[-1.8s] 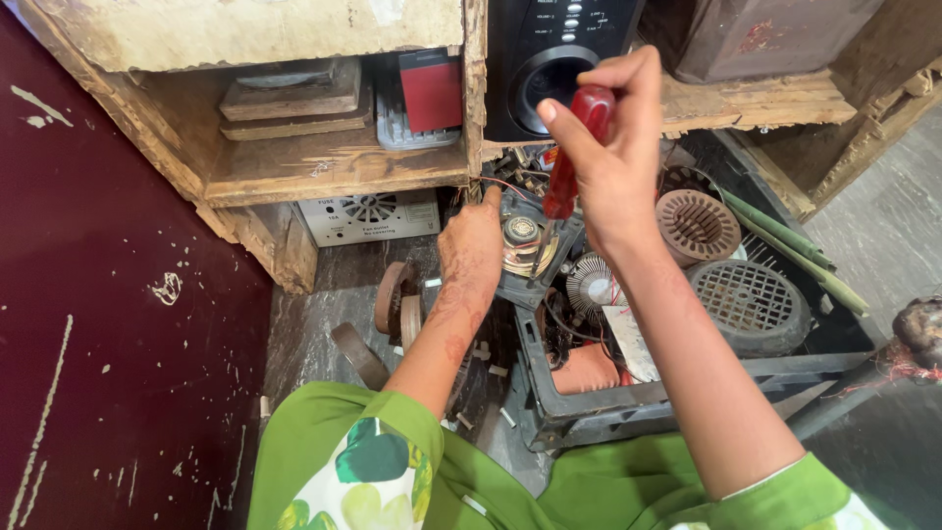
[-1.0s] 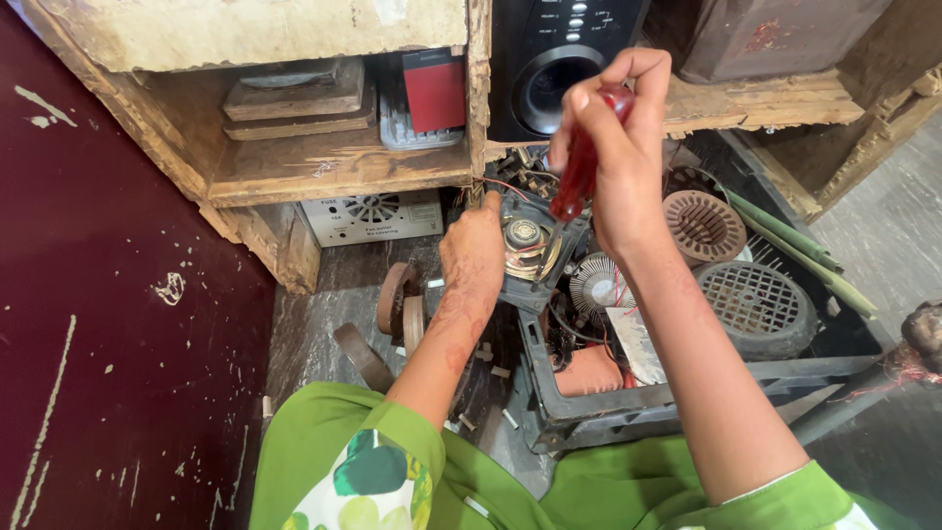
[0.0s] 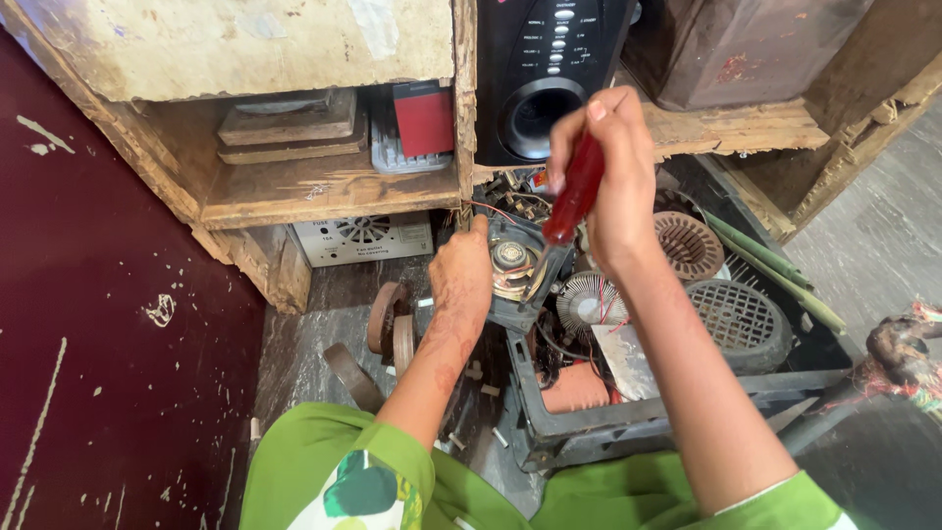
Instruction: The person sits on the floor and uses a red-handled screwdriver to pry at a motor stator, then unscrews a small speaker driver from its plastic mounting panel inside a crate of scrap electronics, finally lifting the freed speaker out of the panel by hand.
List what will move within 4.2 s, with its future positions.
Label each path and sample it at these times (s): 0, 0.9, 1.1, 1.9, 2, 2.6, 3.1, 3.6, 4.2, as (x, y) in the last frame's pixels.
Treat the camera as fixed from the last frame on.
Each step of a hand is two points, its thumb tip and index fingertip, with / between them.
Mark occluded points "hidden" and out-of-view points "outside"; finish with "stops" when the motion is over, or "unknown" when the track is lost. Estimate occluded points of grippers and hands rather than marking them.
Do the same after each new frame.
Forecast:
red-handled screwdriver: (570, 209) (563, 212) (564, 213) (559, 221) (560, 222) (559, 237) (545, 249) (559, 245) (559, 252)
small speaker in dark plastic panel: (512, 271) (514, 278) (515, 283) (515, 289) (515, 289) (514, 294) stops
left hand: (476, 243)/(478, 230) (475, 253)/(478, 239) (476, 254)/(479, 240) (476, 263)/(479, 252) (475, 263)/(479, 249) (476, 267)/(479, 253) (476, 268)/(478, 258) (475, 267)/(479, 253) (474, 273)/(477, 260)
right hand: (600, 104)/(594, 122) (580, 135)/(579, 92) (607, 125)/(567, 104) (575, 166)/(586, 119) (589, 168)/(596, 120) (573, 166)/(567, 152) (540, 183)/(535, 156) (576, 172)/(563, 141) (574, 212)/(545, 163)

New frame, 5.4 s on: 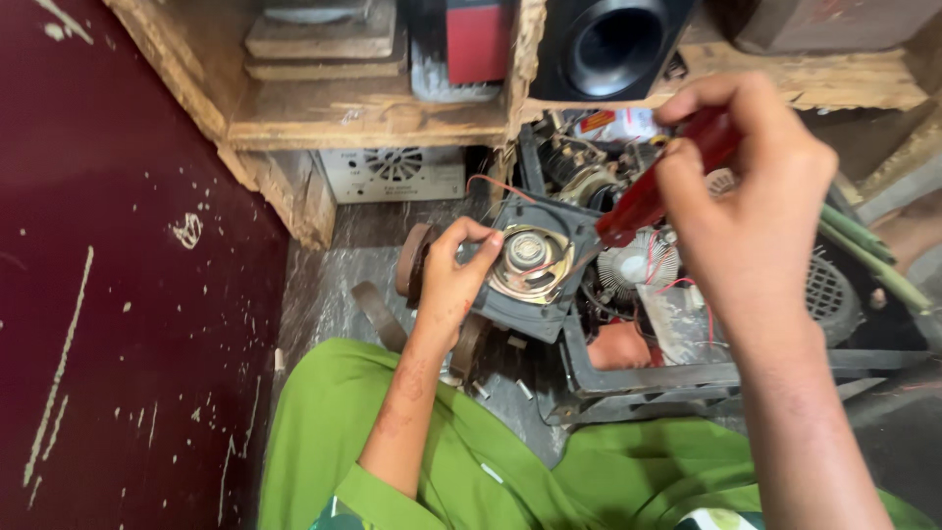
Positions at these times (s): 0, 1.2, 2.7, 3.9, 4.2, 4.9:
red-handled screwdriver: (645, 202) (648, 188) (693, 234) (681, 217) (683, 213) (640, 188)
small speaker in dark plastic panel: (530, 265) (517, 260) (541, 264) (543, 263) (544, 263) (558, 273)
left hand: (500, 237)/(498, 245) (496, 231)/(493, 229) (554, 299)/(559, 283) (558, 301)/(557, 286) (557, 299)/(557, 288) (572, 303)/(570, 290)
right hand: (691, 138)/(683, 116) (657, 168)/(690, 115) (754, 183)/(745, 205) (666, 152)/(653, 171) (667, 154)/(651, 172) (668, 179)/(702, 97)

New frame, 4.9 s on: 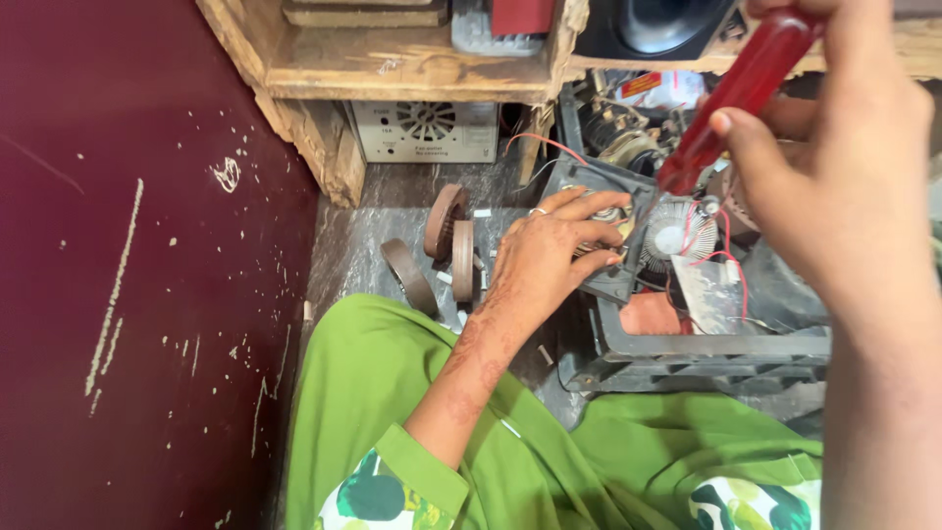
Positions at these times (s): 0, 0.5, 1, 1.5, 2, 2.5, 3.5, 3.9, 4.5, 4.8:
red-handled screwdriver: (709, 132) (822, 160) (889, 151) (778, 214) (768, 218) (833, 220) outside outside (890, 219) (871, 196)
small speaker in dark plastic panel: (601, 230) (610, 236) (613, 239) (636, 237) (660, 237) (664, 235) (663, 239) stops
left hand: (613, 261)/(612, 248) (625, 272)/(627, 259) (628, 275)/(638, 267) (652, 269)/(660, 256) (688, 239)/(689, 234) (678, 257)/(676, 247) (669, 263)/(673, 254) stops
right hand: (741, 123)/(797, 26) (871, 119)/outside outside (837, 226)/(910, 225) (822, 231)/(887, 233) (906, 240)/outside outside outside outside outside

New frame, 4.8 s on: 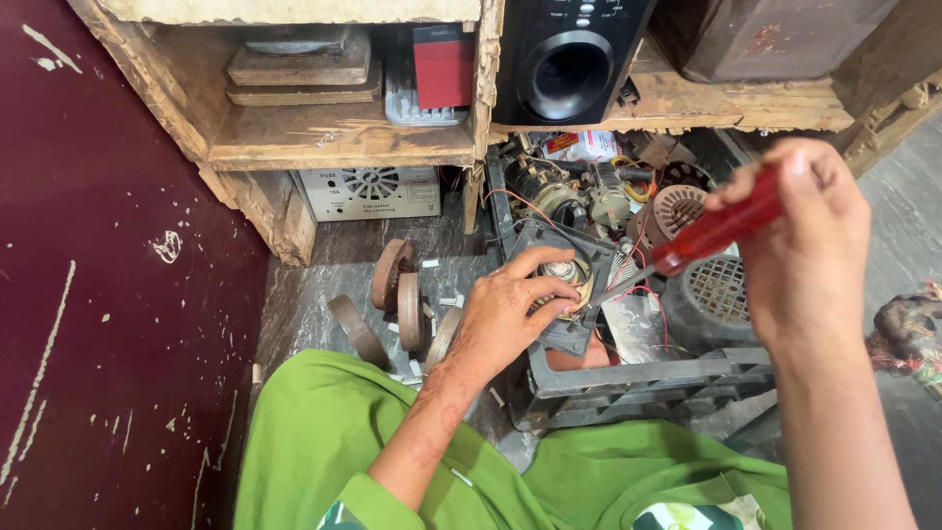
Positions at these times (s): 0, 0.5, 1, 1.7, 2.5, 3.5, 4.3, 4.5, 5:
red-handled screwdriver: (695, 241) (652, 222) (651, 227) (664, 238) (668, 244) (661, 240) (658, 241) (651, 241) (643, 232)
right hand: (785, 153)/(777, 157) (695, 174)/(693, 94) (713, 180)/(707, 123) (725, 179)/(686, 144) (676, 190)/(682, 161) (678, 210)/(691, 162) (700, 216)/(686, 147) (649, 222)/(655, 153) (666, 199)/(669, 127)

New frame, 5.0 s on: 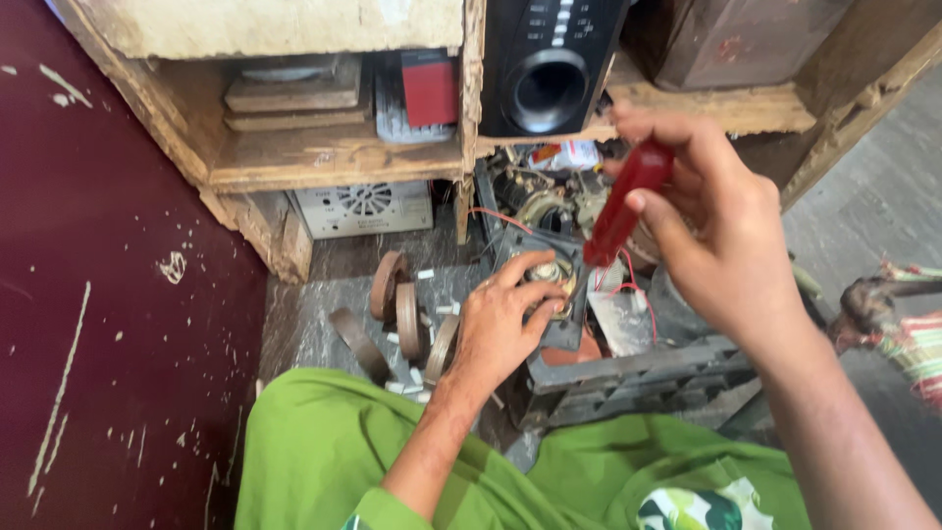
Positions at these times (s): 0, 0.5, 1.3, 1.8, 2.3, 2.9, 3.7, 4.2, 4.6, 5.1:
red-handled screwdriver: (615, 225) (605, 227) (635, 244) (619, 233) (663, 236) (728, 260) (590, 295) (586, 305) (592, 307) (595, 310)
left hand: (559, 305)/(560, 294) (559, 310)/(562, 302) (561, 310)/(562, 301) (560, 309)/(560, 301) (556, 307)/(559, 300) (559, 306)/(560, 298) (545, 304)/(554, 291) stops
right hand: (633, 195)/(630, 133) (620, 154)/(611, 135) (626, 186)/(668, 157) (630, 212)/(637, 139) (711, 205)/(722, 159) (749, 227)/(740, 179) (567, 311)/(572, 300) (572, 320)/(563, 303) stops

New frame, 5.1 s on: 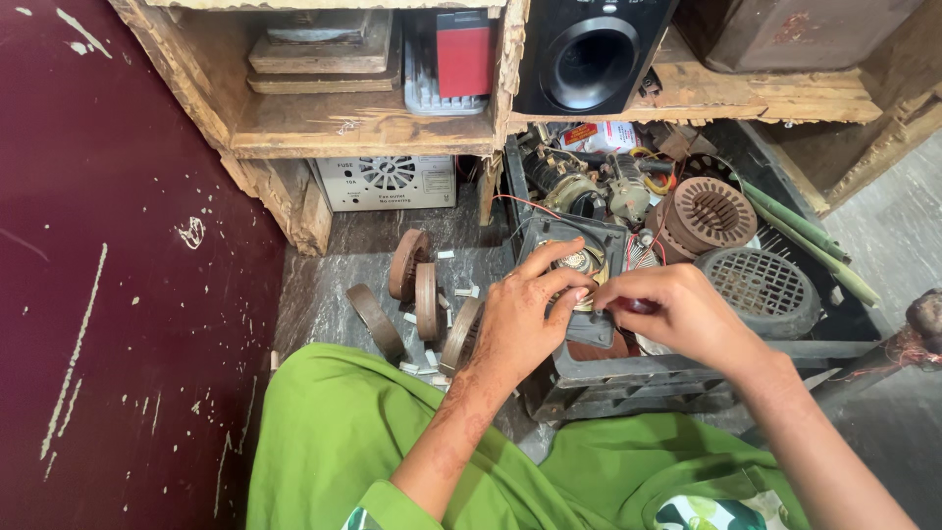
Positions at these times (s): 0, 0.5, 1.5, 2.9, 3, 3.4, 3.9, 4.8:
red-handled screwdriver: (636, 306) (644, 310) (642, 286) (630, 289) (632, 290) (631, 290) (637, 293) (787, 204)
small screw: hidden (596, 305) (591, 285) (374, 112) (374, 113) hidden hidden hidden
left hand: (581, 296)/(584, 286) (581, 295)/(586, 287) (590, 299)/(588, 281) (382, 114)/(381, 106) (382, 117)/(381, 107) (359, 103)/(357, 75) (572, 292)/(574, 246) (555, 317)/(520, 220)
right hand: (615, 317)/(597, 299) (621, 323)/(606, 300) (601, 290)/(598, 277) (605, 288)/(606, 273) (604, 287)/(605, 273) (605, 285)/(608, 273) (609, 288)/(613, 274) (907, 112)/(863, 137)

